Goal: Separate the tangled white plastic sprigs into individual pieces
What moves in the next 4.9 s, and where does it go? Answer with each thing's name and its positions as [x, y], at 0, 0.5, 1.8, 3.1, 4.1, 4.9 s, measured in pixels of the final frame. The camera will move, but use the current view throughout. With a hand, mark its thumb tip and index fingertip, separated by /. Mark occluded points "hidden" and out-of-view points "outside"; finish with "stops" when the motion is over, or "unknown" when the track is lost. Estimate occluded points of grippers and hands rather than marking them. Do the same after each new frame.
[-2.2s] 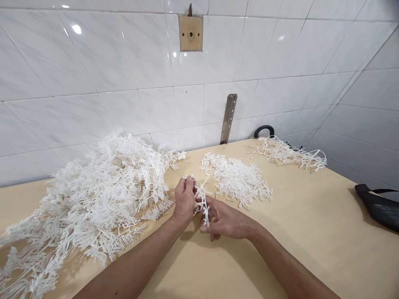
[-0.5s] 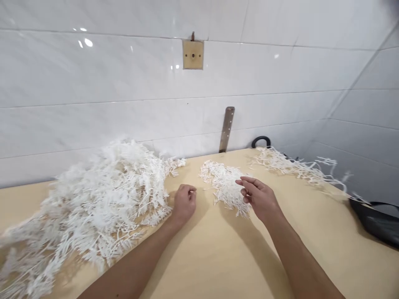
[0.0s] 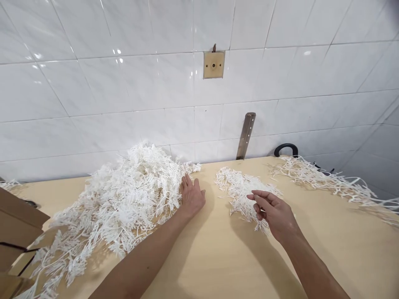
leafy white plastic sprig: hidden [186, 177] [198, 189] [210, 196] [197, 219] [203, 225]
left hand: [202, 191]/[198, 183] [197, 187]/[201, 187] [195, 208]/[208, 205] [214, 197]/[223, 196] [208, 186]/[204, 192] [216, 192]/[211, 199]
right hand: [252, 195]/[253, 194] [248, 198]/[248, 196] [208, 191]/[206, 187] [211, 193]/[213, 197] [210, 191]/[211, 189] [222, 202]/[219, 203]

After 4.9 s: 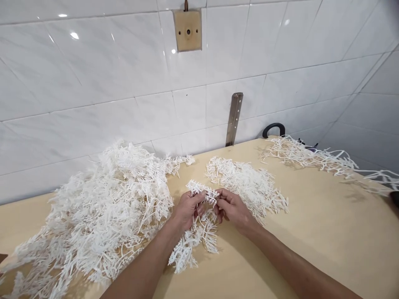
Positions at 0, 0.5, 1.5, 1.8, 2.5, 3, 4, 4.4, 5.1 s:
left hand: [208, 191]/[203, 198] [205, 186]/[201, 200] [207, 192]/[203, 202] [211, 194]/[205, 204] [213, 195]/[203, 210] [215, 197]/[206, 209] [216, 196]/[212, 200] [215, 196]/[212, 200] [211, 192]/[203, 207]

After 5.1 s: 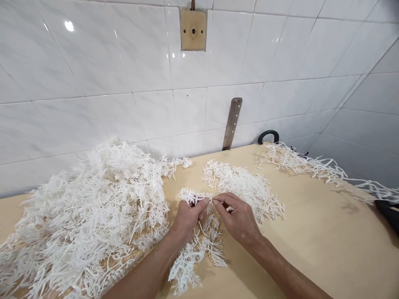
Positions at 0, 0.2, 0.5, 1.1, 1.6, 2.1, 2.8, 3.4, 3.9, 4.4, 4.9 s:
left hand: [210, 197]/[201, 213] [212, 199]/[202, 215] [212, 199]/[203, 216] [213, 199]/[203, 217] [211, 198]/[203, 215] [210, 197]/[203, 215] [212, 199]/[204, 217] [210, 199]/[204, 217] [211, 201]/[203, 212] [214, 202]/[211, 206] [213, 201]/[208, 205]

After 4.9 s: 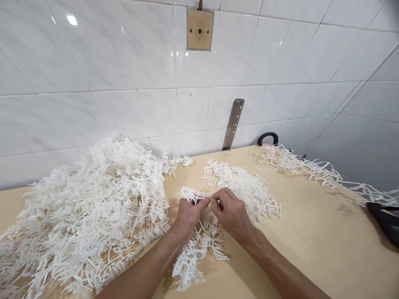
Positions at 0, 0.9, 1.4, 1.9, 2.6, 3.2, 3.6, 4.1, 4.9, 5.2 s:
left hand: [213, 199]/[208, 203] [208, 192]/[204, 211] [211, 194]/[206, 212] [210, 196]/[205, 212] [210, 195]/[206, 211] [209, 197]/[202, 211] [207, 197]/[203, 210] [207, 195]/[202, 208] [204, 190]/[202, 199] [209, 194]/[203, 208]
right hand: [218, 198]/[217, 202] [213, 202]/[210, 201] [211, 200]/[210, 202] [210, 201]/[210, 204] [213, 202]/[211, 205] [212, 204]/[212, 208] [209, 201]/[209, 208] [209, 199]/[209, 205] stops

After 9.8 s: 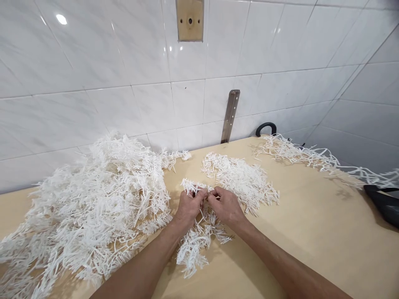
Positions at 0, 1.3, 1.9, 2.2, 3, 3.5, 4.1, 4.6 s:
left hand: [210, 189]/[203, 200] [211, 193]/[203, 206] [220, 203]/[212, 207] [218, 201]/[211, 207] [211, 191]/[203, 200] [214, 194]/[205, 203] [214, 193]/[208, 202] [214, 193]/[210, 201]
right hand: [211, 195]/[210, 202] [215, 188]/[211, 192] [211, 194]/[211, 202] [212, 195]/[213, 199] [212, 194]/[213, 199] [213, 193]/[209, 193] [215, 192]/[215, 200] [215, 193]/[216, 199]

